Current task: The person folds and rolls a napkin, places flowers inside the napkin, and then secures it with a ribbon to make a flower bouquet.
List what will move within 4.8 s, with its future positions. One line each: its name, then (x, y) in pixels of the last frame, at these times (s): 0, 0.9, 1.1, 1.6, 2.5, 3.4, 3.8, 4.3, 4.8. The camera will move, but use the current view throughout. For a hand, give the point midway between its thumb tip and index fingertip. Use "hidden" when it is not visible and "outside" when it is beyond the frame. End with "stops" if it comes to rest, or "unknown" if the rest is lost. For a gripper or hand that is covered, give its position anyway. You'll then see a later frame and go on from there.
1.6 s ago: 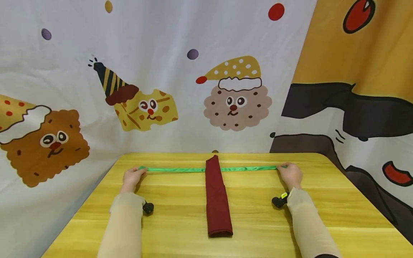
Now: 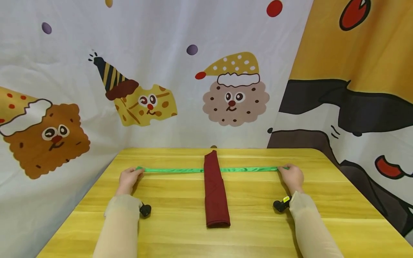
left hand: (142, 172) (140, 175) (140, 175) (137, 176) (138, 175) (150, 155) (170, 159) (190, 166) (201, 168)
right hand: (282, 170) (285, 172) (285, 172) (286, 172) (287, 172) (273, 149) (254, 154) (230, 163) (222, 167)

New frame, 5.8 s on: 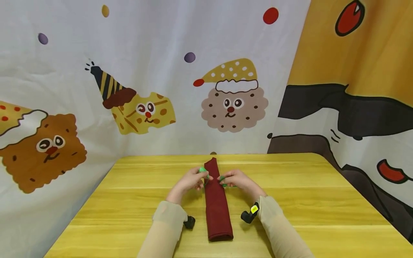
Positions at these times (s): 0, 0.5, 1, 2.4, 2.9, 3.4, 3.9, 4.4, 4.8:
green satin ribbon: (225, 186) (225, 184) (225, 184) (215, 179) (216, 177) (215, 173) (214, 178) (215, 185) (215, 185)
left hand: (209, 175) (208, 175) (209, 173) (212, 174) (213, 173) (212, 170) (203, 168) (186, 166) (175, 168)
right hand: (221, 181) (223, 182) (221, 179) (216, 174) (217, 170) (226, 164) (237, 161) (249, 163) (256, 165)

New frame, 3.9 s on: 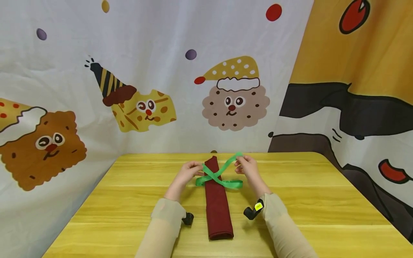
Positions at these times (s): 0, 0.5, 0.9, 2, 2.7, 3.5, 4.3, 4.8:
left hand: (204, 167) (187, 165) (176, 166) (160, 177) (156, 180) (157, 171) (193, 167) (205, 175)
right hand: (238, 160) (250, 162) (257, 164) (264, 174) (264, 175) (272, 173) (238, 165) (224, 169)

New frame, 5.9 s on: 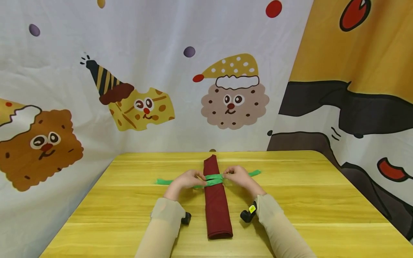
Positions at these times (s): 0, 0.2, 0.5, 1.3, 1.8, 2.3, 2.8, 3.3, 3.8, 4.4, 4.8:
right hand: (223, 176) (223, 175) (222, 175) (223, 175) (220, 174) (219, 175) (220, 176) (215, 182) (211, 183) (215, 182) (221, 178)

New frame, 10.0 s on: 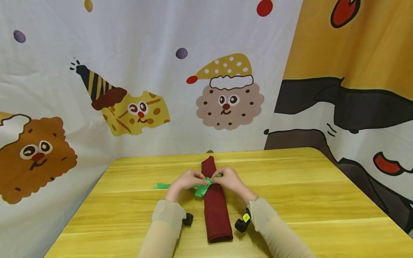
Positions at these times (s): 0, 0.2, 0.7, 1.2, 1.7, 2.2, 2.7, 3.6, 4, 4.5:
right hand: (212, 181) (213, 181) (214, 182) (210, 183) (213, 182) (218, 188) (218, 187) (215, 181) (216, 181) (214, 188)

